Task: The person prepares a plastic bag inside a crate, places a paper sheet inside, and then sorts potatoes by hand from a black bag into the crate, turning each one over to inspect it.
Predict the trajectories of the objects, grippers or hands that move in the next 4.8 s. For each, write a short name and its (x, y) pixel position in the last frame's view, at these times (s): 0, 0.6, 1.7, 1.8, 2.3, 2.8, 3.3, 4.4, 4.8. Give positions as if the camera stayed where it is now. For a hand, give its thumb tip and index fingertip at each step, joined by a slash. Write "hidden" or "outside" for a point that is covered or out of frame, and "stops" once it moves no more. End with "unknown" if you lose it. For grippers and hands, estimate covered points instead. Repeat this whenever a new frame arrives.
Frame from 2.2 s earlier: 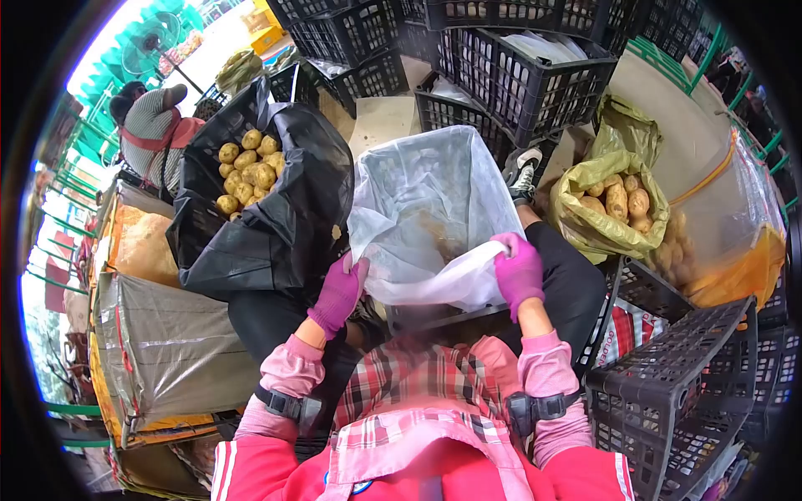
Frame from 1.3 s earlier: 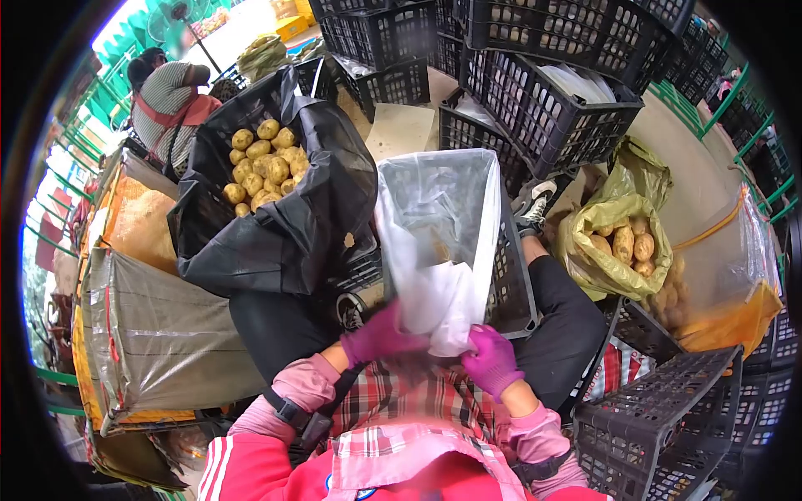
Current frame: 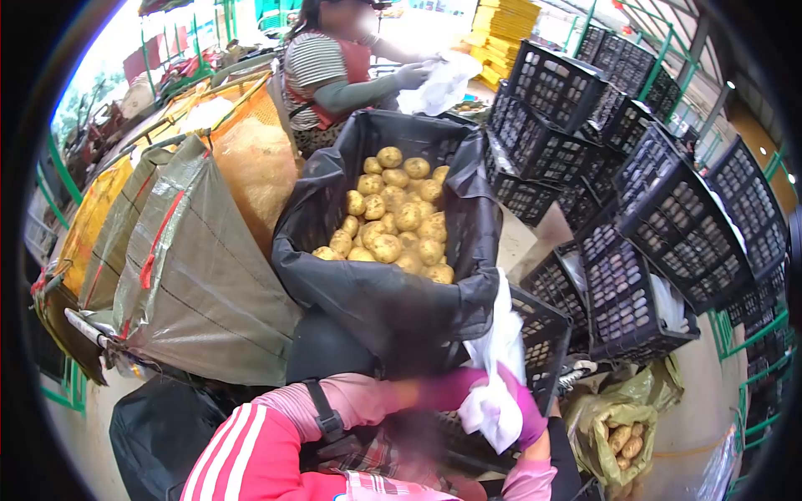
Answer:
empty white plastic liner bag: (497, 376) (490, 387) (527, 360) (486, 395) (502, 418) (501, 413) outside hidden hidden
empty black plastic crate: (520, 357) (520, 357) (520, 357) (520, 357) (520, 357) (520, 357) (490, 381) (490, 376) (510, 363)
left hand: (480, 406)/(496, 389) (472, 407)/(499, 374) (494, 410)/(485, 356) (503, 401)/(502, 374) (498, 400)/(510, 396) (494, 428)/(502, 405) (260, 10)/outside (266, 63)/(265, 60) (437, 70)/(432, 68)
right hand: (492, 399)/(494, 367) (505, 374)/(505, 358) (561, 384)/(559, 361) (494, 424)/(504, 397) (468, 465)/(487, 435) (471, 462)/(484, 441) (505, 432)/(514, 412) (443, 467)/(457, 442) (493, 431)/(494, 432)

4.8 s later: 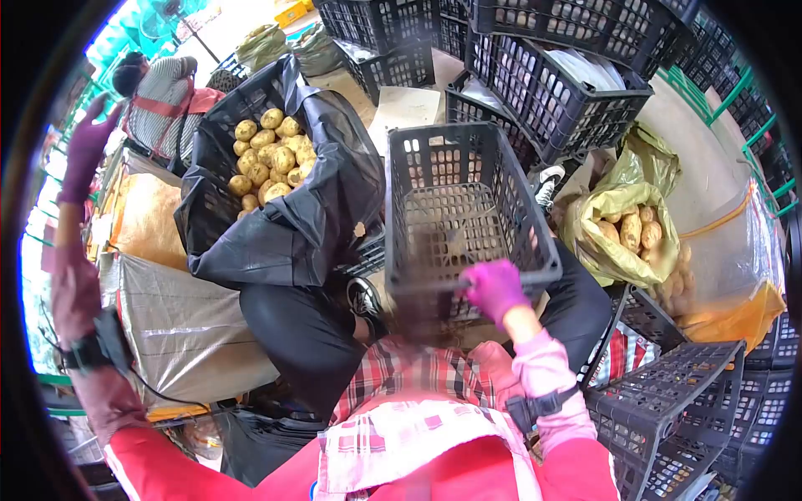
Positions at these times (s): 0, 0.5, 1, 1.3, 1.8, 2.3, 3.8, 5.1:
empty black plastic crate: (461, 213) (488, 256) (530, 351) (611, 437) hidden (728, 422) (766, 329) (766, 329)
black potato crate with white liner: (576, 25) (576, 25) (576, 25) (576, 25) (576, 25) (576, 25) (576, 25) outside
left hand: (141, 97)/(145, 94) (342, 280)/(336, 266) (348, 385)/(328, 344) (317, 409)/(288, 376) outside (605, 474)/(610, 460) (195, 267)/(208, 265) (539, 171)/(531, 168)
right hand: (465, 288)/(468, 288) (508, 166)/(524, 171) (644, 282)/(648, 268) unknown

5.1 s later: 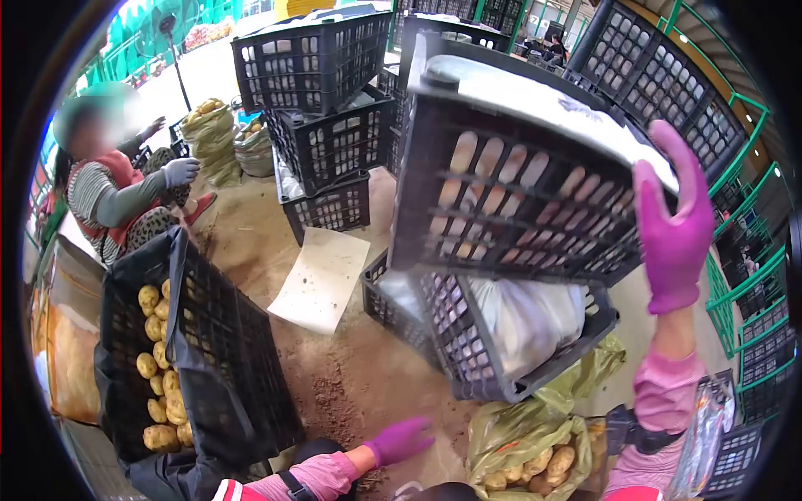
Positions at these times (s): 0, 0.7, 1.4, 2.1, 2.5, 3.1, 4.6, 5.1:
black potato crate with white liner: (526, 175) (523, 197) (532, 215) (499, 311) (481, 379) (359, 480) (333, 399) (329, 400)
white plastic bag of potatoes: (539, 100) (545, 51) (562, 89) (546, 157) (389, 357) outside (307, 384) (319, 402)
white paper sheet: hidden (537, 203) (555, 222) (539, 296) (517, 345) (399, 453) (342, 402) (336, 399)
thin red string: hidden (574, 140) (583, 146) (560, 182) (483, 250) (300, 456) (313, 385) (314, 385)
left hand: (434, 442)/(431, 424) (438, 47)/(412, 55) (435, 80)/(426, 85) (216, 335)/(207, 307) outside outside (350, 466)/(348, 460) (374, 457)/(377, 452)
right hand: (641, 165)/(659, 130) (649, 178)/(651, 180) (641, 180)/(639, 185) (632, 192)/(616, 193) (599, 100)/(588, 110) (275, 303)/(280, 288) (307, 318)/(309, 316) (302, 320)/(306, 301)

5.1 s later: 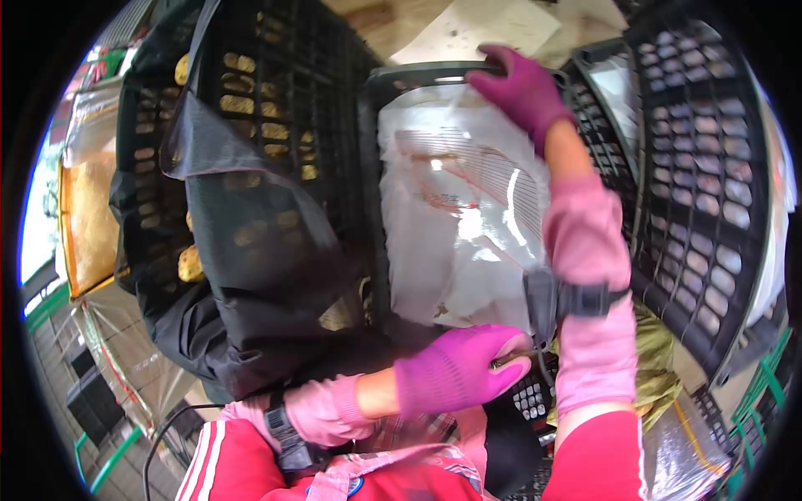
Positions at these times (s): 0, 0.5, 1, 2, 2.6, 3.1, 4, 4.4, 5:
black potato crate with white liner: (461, 207) (481, 233) (457, 312) (463, 304) stops
white plastic bag of potatoes: (457, 219) (472, 243) (455, 311) (458, 306) (458, 306) (456, 337) (458, 320) stops
white paper sheet: (464, 200) (506, 157) (510, 184) (502, 210) stops
thin red string: (449, 182) (447, 203) (452, 266) (455, 257) (471, 283) (472, 299) (511, 316) (505, 307) (490, 295)
left hand: (526, 367)/(526, 347) (434, 456)/(452, 445) (358, 360)/(354, 341) (386, 364)/(396, 339) (449, 296)/(456, 265) (454, 310)/(451, 299) (469, 331)/(477, 319) (475, 330)/(484, 315) (468, 332)/(477, 318)
right hand: (468, 77)/(479, 51) (469, 363)/(477, 350) (447, 355)/(457, 346) (471, 293)/(478, 287) (480, 350)/(486, 335) (491, 395)/(509, 370) (540, 406)/(526, 380) (537, 372)/(546, 355) (483, 326)/(487, 317)

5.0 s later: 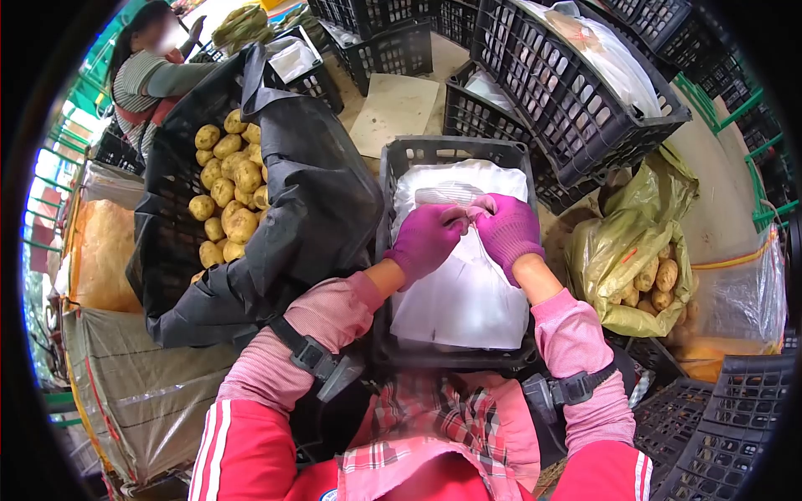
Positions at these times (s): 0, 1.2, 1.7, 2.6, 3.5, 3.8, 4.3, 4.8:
white plastic bag of potatoes: (459, 263) (454, 261) (446, 296) (455, 288) (475, 258) stops
white paper sheet: (460, 230) (460, 230) (460, 230) (450, 232) (649, 310) (618, 341) (619, 359) (638, 356)
thin red string: (470, 217) (446, 347) hidden hidden hidden hidden hidden hidden
left hand: (465, 224)/(467, 220) (426, 359)/(420, 353) (388, 432)/(381, 429) (387, 396)/(386, 377) (652, 431)/(689, 398) (627, 437)/(666, 409) (651, 398)/(664, 367) (703, 386)/(714, 340)
right hand: (472, 209)/(473, 213) (441, 390)/(453, 369) (438, 386)/(457, 382) (497, 294)/(514, 279) (629, 444)/(633, 423) (581, 417)/(572, 402) (595, 401)/(592, 393) (633, 383)/(632, 382)

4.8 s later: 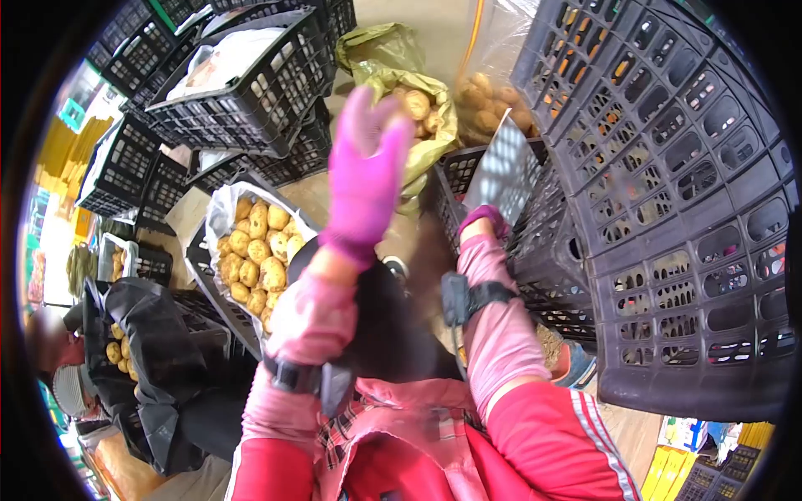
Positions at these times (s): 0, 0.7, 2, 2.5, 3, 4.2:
white plastic bag of potatoes: (254, 261) (276, 290) (251, 295) stops
yellow potato: hidden hidden (199, 313) (199, 309) (180, 302) (93, 379)
left hand: (394, 125)/(363, 95) (289, 343)/(278, 336) (218, 325)/(183, 297) (179, 309)/(188, 292) (160, 316)/(176, 287) (102, 382)/(89, 377)
right hand: (478, 196)/(483, 196) (456, 189)/(469, 175) (196, 320)/(198, 278) (210, 327)/(189, 287) (180, 324)/(179, 271) (177, 264)/(177, 257)

